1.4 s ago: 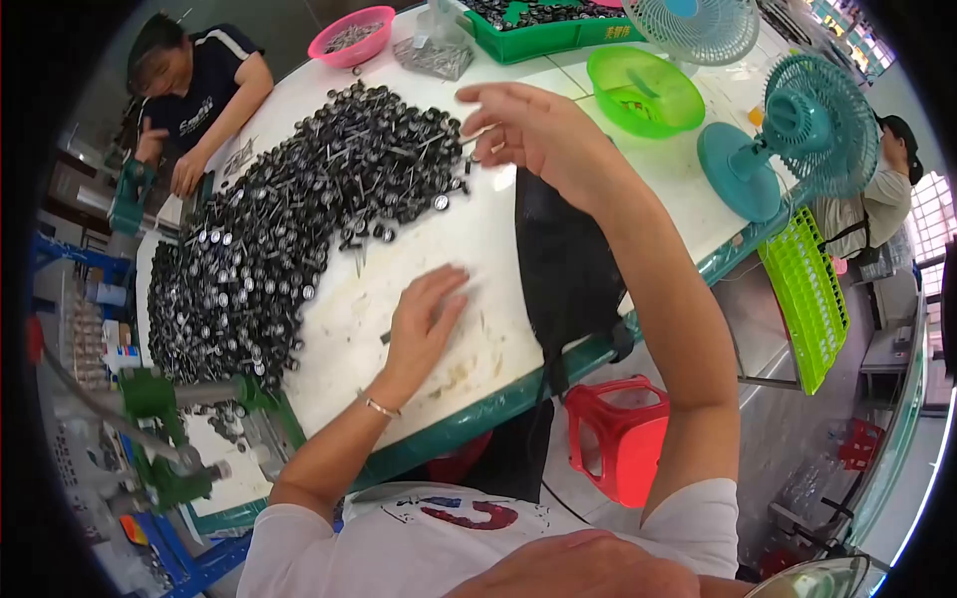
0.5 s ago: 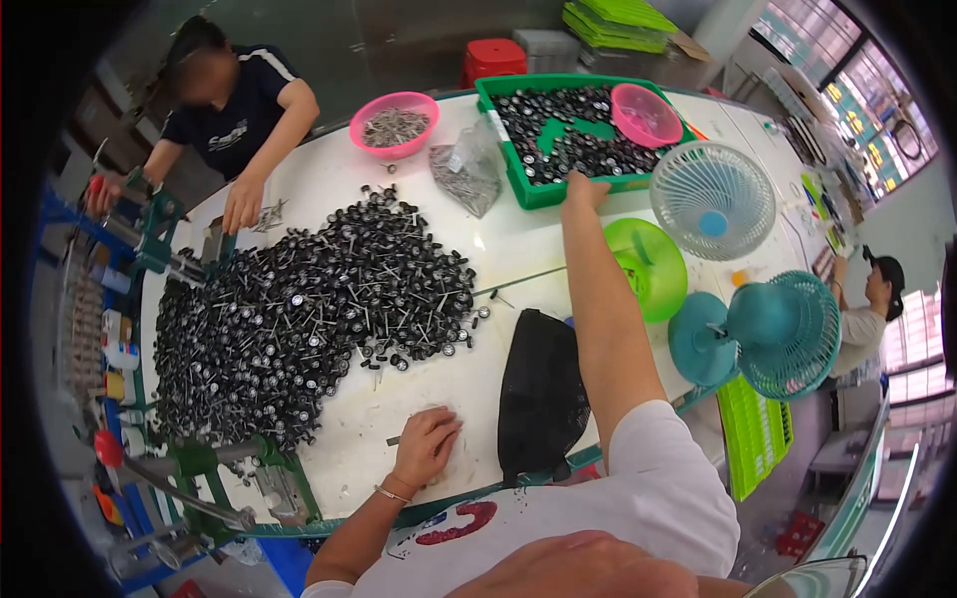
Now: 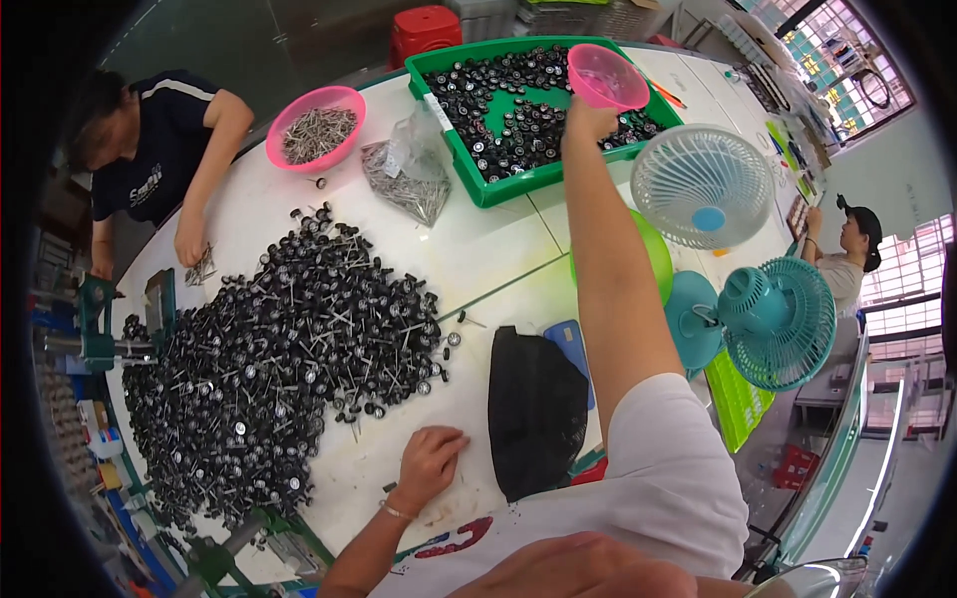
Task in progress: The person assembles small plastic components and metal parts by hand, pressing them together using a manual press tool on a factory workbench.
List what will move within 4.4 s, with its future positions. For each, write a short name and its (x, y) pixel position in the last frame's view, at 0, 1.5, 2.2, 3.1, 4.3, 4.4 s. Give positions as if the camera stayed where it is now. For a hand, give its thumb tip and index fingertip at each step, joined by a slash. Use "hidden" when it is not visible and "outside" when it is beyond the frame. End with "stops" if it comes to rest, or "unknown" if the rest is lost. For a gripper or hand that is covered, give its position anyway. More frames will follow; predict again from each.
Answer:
pink plastic scooping basin: (607, 78) (633, 87) (561, 75) (607, 46) (575, 94) (562, 94)
left hand: (454, 451)/(465, 441) (458, 457)/(468, 445) (458, 451)/(467, 443) (459, 476)/(469, 456) (515, 106)/(465, 107) (500, 91)/(455, 105)
right hand: (574, 96)/(612, 107) (623, 81)/(651, 62) (563, 108)/(587, 68) (598, 74)/(617, 50) (576, 124)/(609, 118) (572, 127)/(595, 121)

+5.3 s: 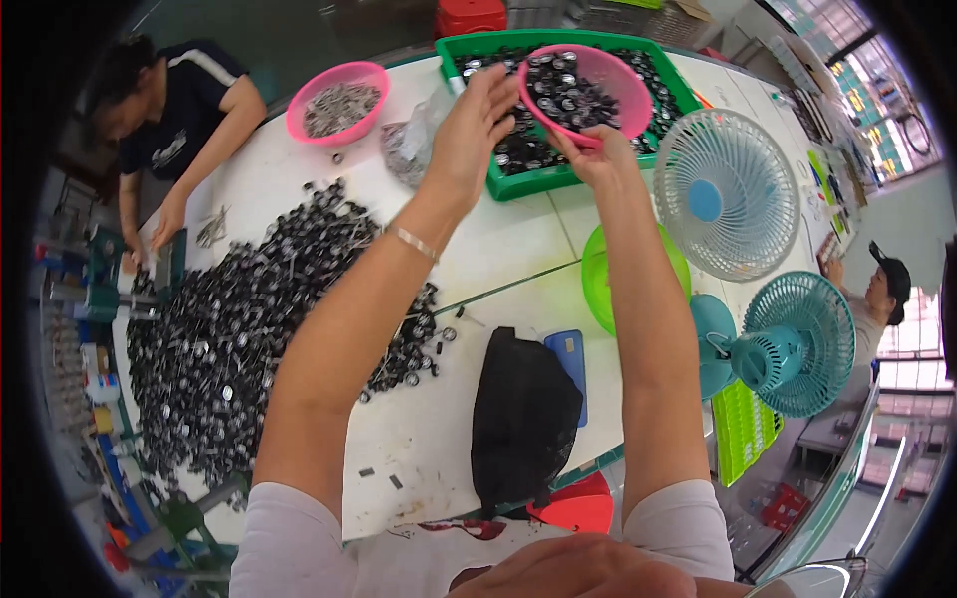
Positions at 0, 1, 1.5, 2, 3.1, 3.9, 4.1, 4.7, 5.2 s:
pink plastic scooping basin: (586, 94) (326, 392) (312, 425) (350, 307) (625, 64) (527, 47) (524, 57) (544, 97) (544, 94)
batch of black toy wheels: (568, 93) (298, 425) (298, 485) (298, 485) hidden hidden hidden hidden hidden
batch of black toy wheels: hidden hidden hidden hidden hidden hidden hidden (513, 116) (535, 109)
left hand: (474, 75)/(502, 73) (288, 443)/(297, 415) (287, 451)/(301, 425) (309, 491)/(299, 465) (382, 396)/(359, 356) (412, 367)/(417, 344) (425, 352)/(433, 330) (540, 164)/(486, 110) (564, 130)/(517, 85)
right hand: (580, 127)/(567, 125) (384, 422)/(368, 369) (341, 417)/(339, 363) (380, 353)/(383, 288) (636, 98)/(672, 93) (569, 72)/(575, 37) (569, 77)/(570, 42) (581, 131)/(574, 116) (578, 134)/(573, 127)

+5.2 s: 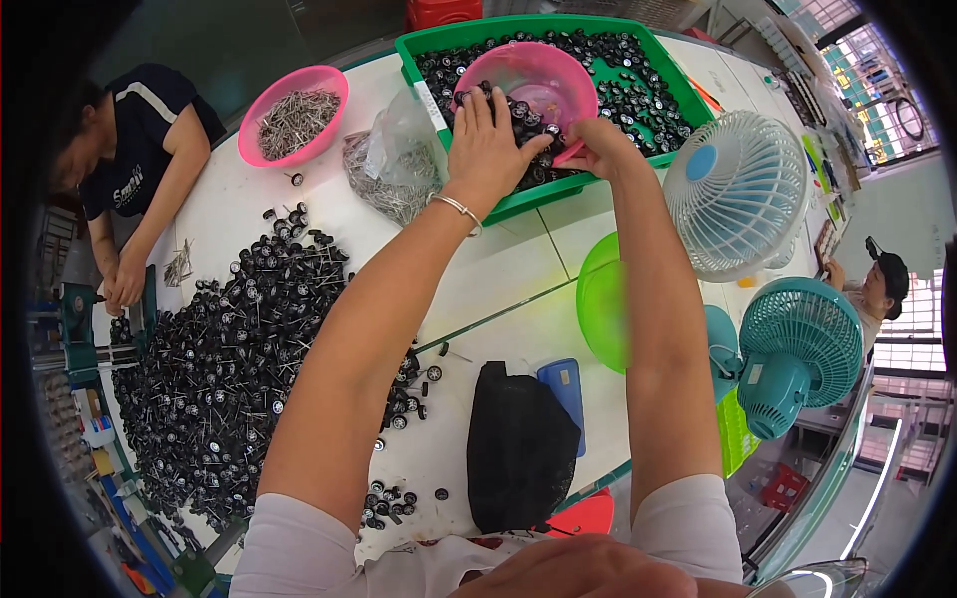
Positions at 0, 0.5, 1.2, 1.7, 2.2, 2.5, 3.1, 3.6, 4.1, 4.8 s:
pink plastic scooping basin: (526, 94) (567, 85) (325, 387) (292, 496) (286, 463) (315, 315) (589, 80) (567, 97) (526, 101) (517, 96)
batch of black toy wheels: (517, 120) (547, 89) (301, 439) (300, 554) (300, 554) (300, 554) hidden hidden hidden hidden
batch of black toy wheels: hidden hidden hidden hidden hidden hidden hidden hidden (504, 143) (472, 122)
left hand: (551, 138)/(495, 87) (475, 122)/(453, 80) (283, 526)/(264, 495) (321, 505)/(289, 489) (324, 519)/(289, 504) (322, 549)/(287, 539) (325, 489)/(286, 461) (481, 245)/(455, 181) (537, 179)/(479, 127) (564, 128)/(523, 83)
right hand: (566, 139)/(561, 130) (578, 133)/(570, 125) (400, 412)/(382, 379) (331, 472)/(305, 428) (312, 438)/(298, 389) (360, 374)/(351, 288) (617, 117)/(653, 89) (592, 129)/(625, 97) (570, 129)/(586, 112) (550, 144)/(542, 135)

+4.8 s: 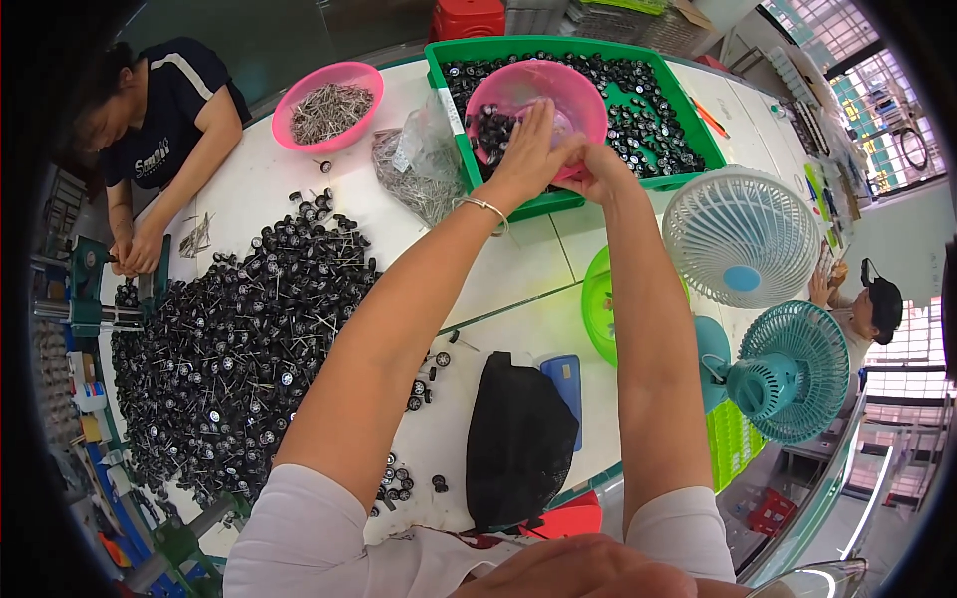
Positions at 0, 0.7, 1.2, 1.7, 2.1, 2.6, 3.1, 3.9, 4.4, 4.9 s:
pink plastic scooping basin: (538, 111) (433, 192) (258, 480) (242, 424) (535, 88) (540, 115) (514, 147) stops
batch of black toy wheels: (495, 132) (404, 209) (281, 507) hidden hidden hidden hidden hidden hidden hidden
left hand: (580, 142)/(545, 100) (258, 337)/(293, 301) (295, 529)/(273, 510) (314, 512)/(282, 503) (320, 530)/(285, 522) (329, 533)/(293, 525) (310, 572)/(286, 558) (230, 532)/(216, 525) stops
right hand: (565, 157)/(558, 149) (495, 248)/(482, 215) (318, 467)/(285, 421) (292, 418)/(274, 360) (539, 146)/(535, 126) (559, 121)/(546, 124) (489, 337)/(461, 304) (405, 473)/(398, 451) (369, 491)/(363, 467) (428, 473)/(444, 451)

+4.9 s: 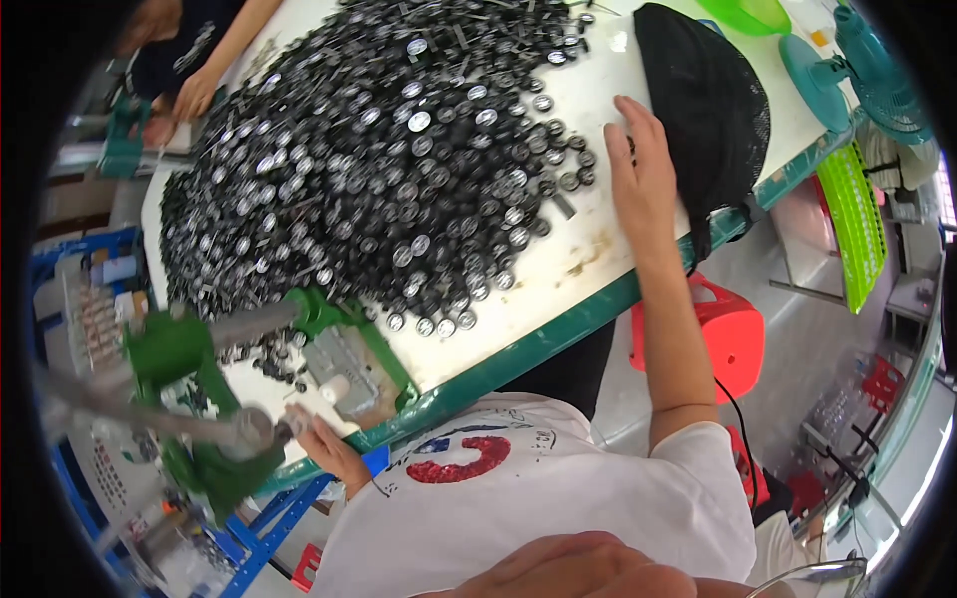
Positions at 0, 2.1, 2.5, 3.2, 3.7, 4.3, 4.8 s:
metal press lever with red knob: (127, 414) (127, 414) (127, 414) hidden hidden hidden outside
toy wheel on metal axle: hidden (293, 393) (299, 373) (312, 379) (311, 382) (312, 383) (325, 368)
small black toy wheel: hidden (340, 377) (328, 387) (330, 389) (324, 391) (323, 391) (335, 376)
left hand: (313, 425)/(295, 410) (298, 401)/(289, 382) (309, 387)/(304, 374) (322, 381)/(318, 369) (324, 377)/(320, 365) (318, 384)/(315, 373) (326, 372)/(314, 353)
right hand: (601, 132)/(611, 104) (363, 359)/(347, 354) (345, 381)/(329, 363) unknown

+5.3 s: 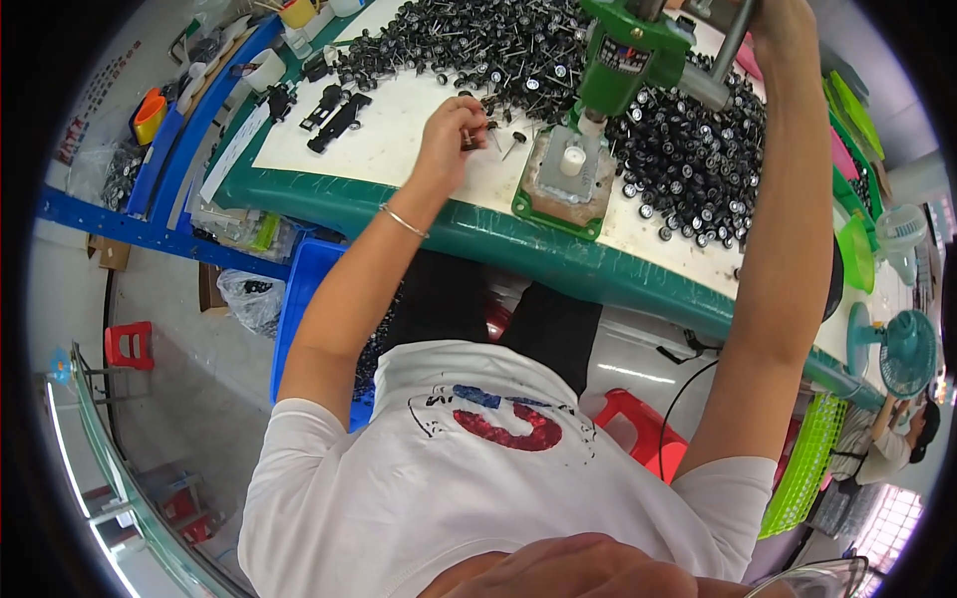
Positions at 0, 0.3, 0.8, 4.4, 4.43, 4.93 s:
metal press lever with red knob: (734, 37) (732, 67) hidden (740, 56) (739, 55) hidden
toy wheel on metal axle: (470, 139) (479, 133) (494, 125) hidden hidden hidden
toy wheel on metal axle: (517, 139) (519, 137) (534, 120) (515, 141) (499, 143) hidden
left hand: (479, 114)/(484, 107) (520, 147)/(511, 146) (530, 133)/(531, 128) (530, 119)/(526, 110) (515, 116)/(507, 110) (489, 133)/(475, 127)
right hand: outside (749, 138)/(737, 130) (662, 243)/(672, 235) unknown

